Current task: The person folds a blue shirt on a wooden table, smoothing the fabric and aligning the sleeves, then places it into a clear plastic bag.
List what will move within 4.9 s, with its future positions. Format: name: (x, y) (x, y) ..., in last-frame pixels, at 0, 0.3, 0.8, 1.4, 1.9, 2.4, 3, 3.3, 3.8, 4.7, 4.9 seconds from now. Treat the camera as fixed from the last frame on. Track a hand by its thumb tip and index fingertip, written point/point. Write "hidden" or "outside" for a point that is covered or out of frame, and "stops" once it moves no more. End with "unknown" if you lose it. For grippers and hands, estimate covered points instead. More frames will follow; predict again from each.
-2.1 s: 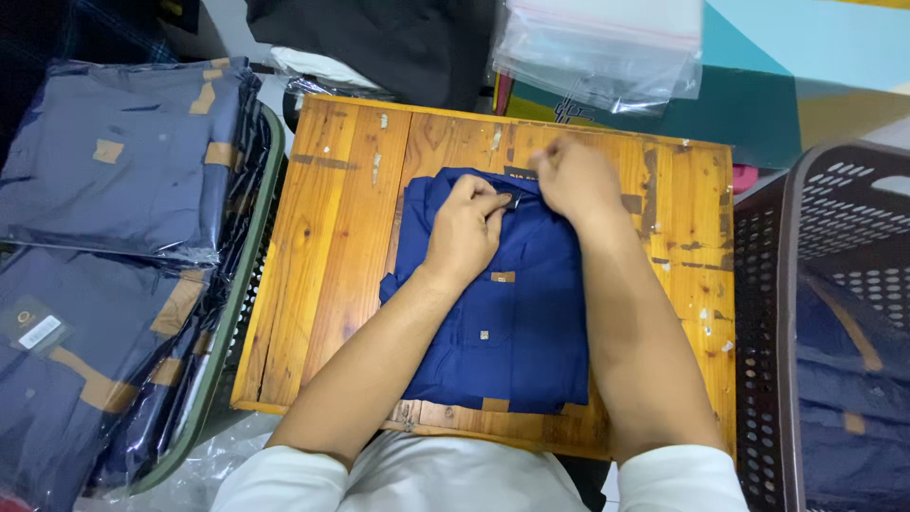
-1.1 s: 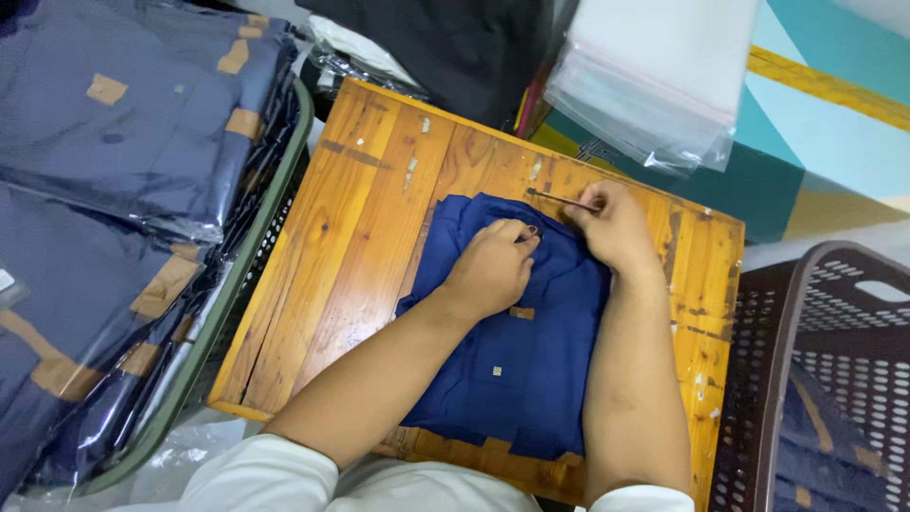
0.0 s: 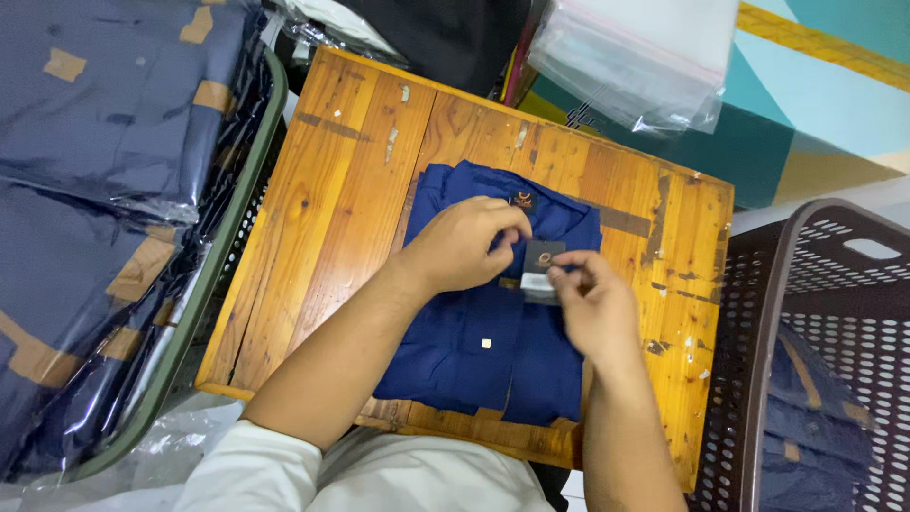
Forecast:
black hang tag with barcode: (542, 270) (538, 263) (502, 283) (514, 278) stops
clear plastic bag: hidden hidden hidden hidden hidden (643, 33) (652, 80) (615, 178) (579, 217) (523, 153) (507, 145)
left hand: (507, 243)/(525, 236) (483, 317)/(500, 288) (492, 267)/(506, 253) (515, 262)/(536, 240) (518, 259)/(535, 236) (517, 260)/(535, 235) (530, 237)/(532, 205) (539, 237)/(531, 226) (491, 219)/(511, 212) (445, 153)/(446, 137) (440, 139)/(443, 135)
right hand: (554, 275)/(555, 265) (555, 267)/(553, 255) (512, 303)/(512, 282) (575, 198)/(571, 191) (553, 87)/(560, 103) (588, 111)/(584, 113) (588, 156)/(591, 154) (556, 252)/(554, 247) (630, 287)/(647, 282) (584, 199)/(595, 188) (586, 193)/(600, 178)

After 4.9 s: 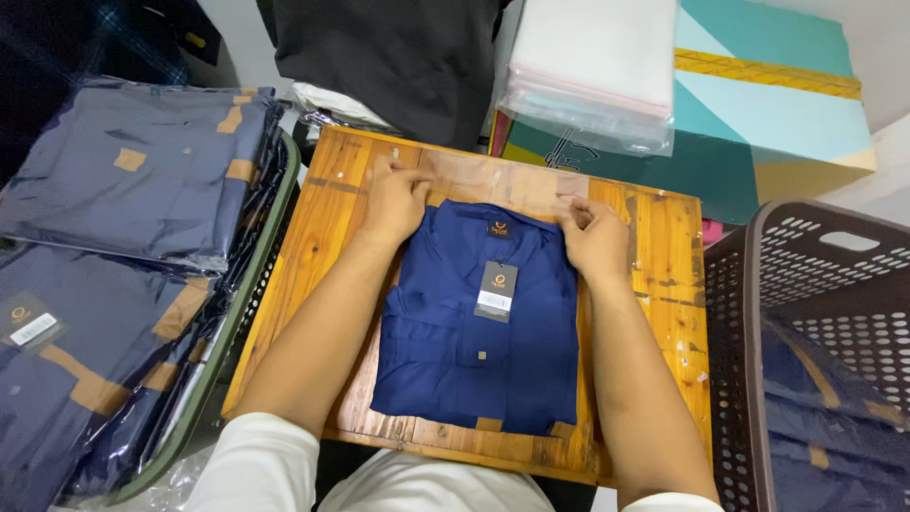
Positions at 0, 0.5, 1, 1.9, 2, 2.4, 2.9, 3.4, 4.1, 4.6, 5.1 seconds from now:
clear plastic bag: (486, 182) (477, 172) (476, 169) (441, 170) (437, 168) (439, 171) (428, 167) (467, 169) (488, 153) (498, 155) (500, 162)
left hand: (428, 184)/(431, 180) (444, 201)/(420, 189) (432, 212)/(410, 187) (431, 227)/(405, 215) (432, 232)/(406, 219) (435, 242)/(414, 228) (430, 222)/(401, 213) (448, 223)/(422, 218) (449, 247)/(445, 212) (444, 204)/(422, 214) (446, 212)/(458, 206)
right hand: (563, 216)/(574, 202) (545, 246)/(586, 244) (566, 240)/(581, 243) (566, 263)/(582, 250) (553, 268)/(591, 254) (566, 309)/(570, 284) (549, 260)/(578, 273) (553, 255)/(584, 227) (453, 253)/(497, 254) (500, 281)/(512, 254) (494, 292)/(497, 256)

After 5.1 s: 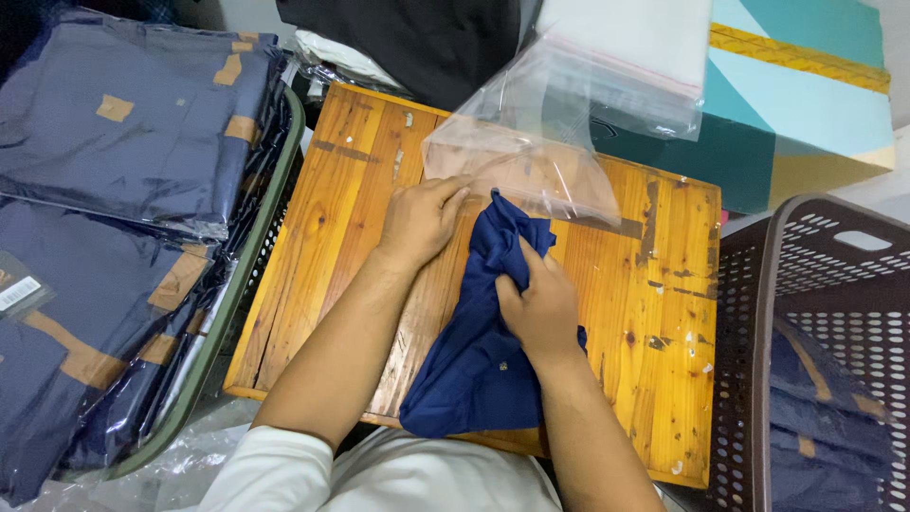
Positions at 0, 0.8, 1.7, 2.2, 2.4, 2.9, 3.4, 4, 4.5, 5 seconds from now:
folded blue shirt: (488, 320) (519, 305) (482, 312) (488, 293) (489, 287) (492, 281) (502, 263) (489, 267) (502, 257) (505, 254)
clear plastic bag: (526, 139) (526, 129) (519, 132) (538, 145) (525, 154) (529, 141) (544, 138) (530, 148) (536, 149) (551, 157)
left hand: (465, 190)/(477, 185) (481, 199)/(490, 191) (481, 198)/(494, 186) (506, 237)/(530, 228) (514, 255)/(534, 249) (509, 238)/(516, 195) (470, 208)/(499, 198) (492, 225)/(493, 185) (442, 172)/(463, 154) (494, 194)/(501, 179)
right hand: (510, 277)/(516, 239) (556, 240)/(556, 240) (503, 262)/(507, 217) (500, 241)/(514, 201) (509, 235)/(526, 195) (525, 228)/(541, 189) (545, 218)/(572, 189) (509, 212)/(532, 166) (539, 206)/(567, 172) (541, 197)/(565, 168)

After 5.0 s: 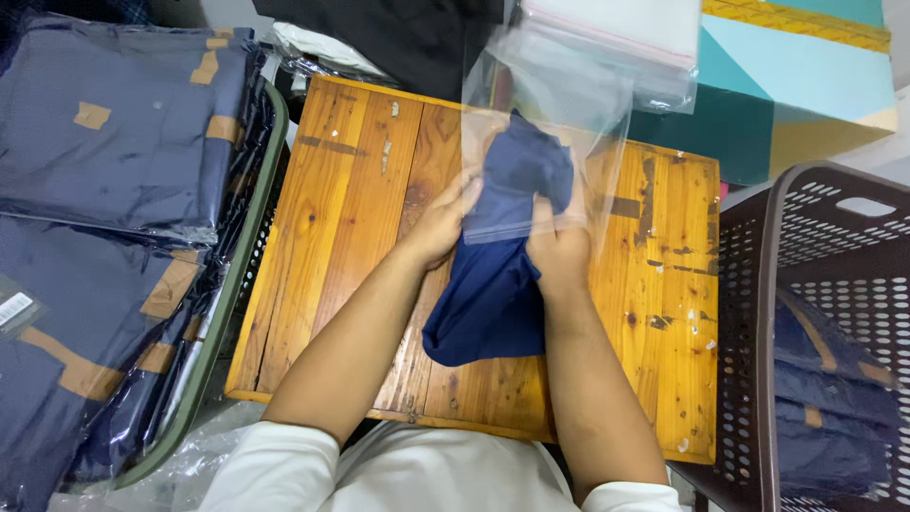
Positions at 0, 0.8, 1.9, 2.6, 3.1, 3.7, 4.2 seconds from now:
folded blue shirt: (502, 242) (508, 213) (509, 205) (518, 195) (522, 190) (517, 171) (512, 169)
black hang tag with barcode: hidden hidden hidden (532, 178) (535, 174) (540, 148) (536, 157)
clear plastic bag: (543, 139) (550, 146) (539, 139) (516, 141) (525, 139) (518, 141) (513, 148)
left hand: (488, 182)/(494, 165) (479, 181)/(482, 168) (479, 203)/(462, 170) (427, 167)/(488, 168) (427, 176)/(492, 185) (417, 163)/(489, 163) (464, 196)/(451, 185)
right hand: (535, 182)/(558, 150) (553, 166)/(599, 142) (528, 183)/(554, 149) (445, 210)/(498, 152) (478, 269)/(483, 208) (467, 215)/(472, 145) (493, 277)/(523, 215)

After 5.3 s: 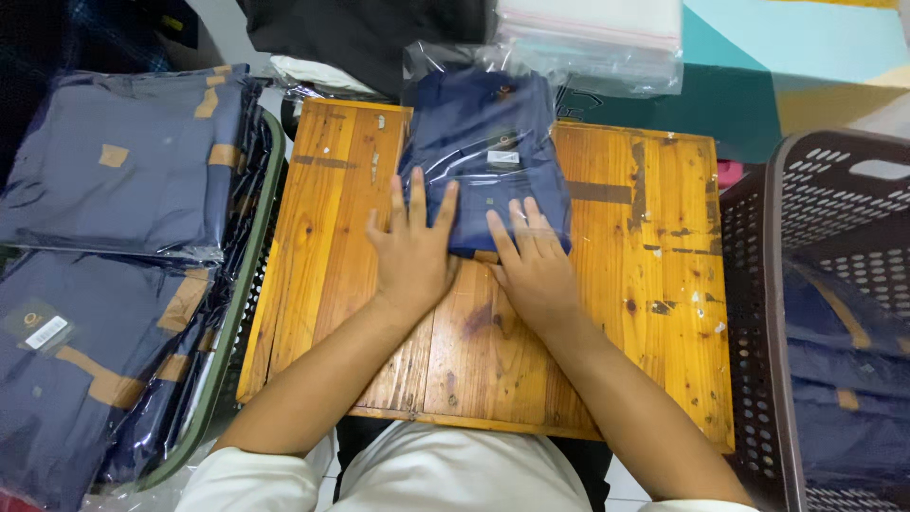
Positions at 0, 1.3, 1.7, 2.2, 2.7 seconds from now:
black hang tag with barcode: (503, 149) (499, 140) (509, 139) (506, 126) (505, 119)
clear plastic bag: (481, 146) (493, 146) (496, 148) stops
left hand: (451, 252)/(456, 184) (532, 202)/(520, 186) (531, 211)/(539, 185) (544, 194)/(555, 155) (545, 242)/(567, 166)
right hand: (487, 256)/(489, 213) (539, 211)/(570, 178) (561, 198)/(579, 174) (562, 224)/(586, 187) (562, 228)/(585, 195)

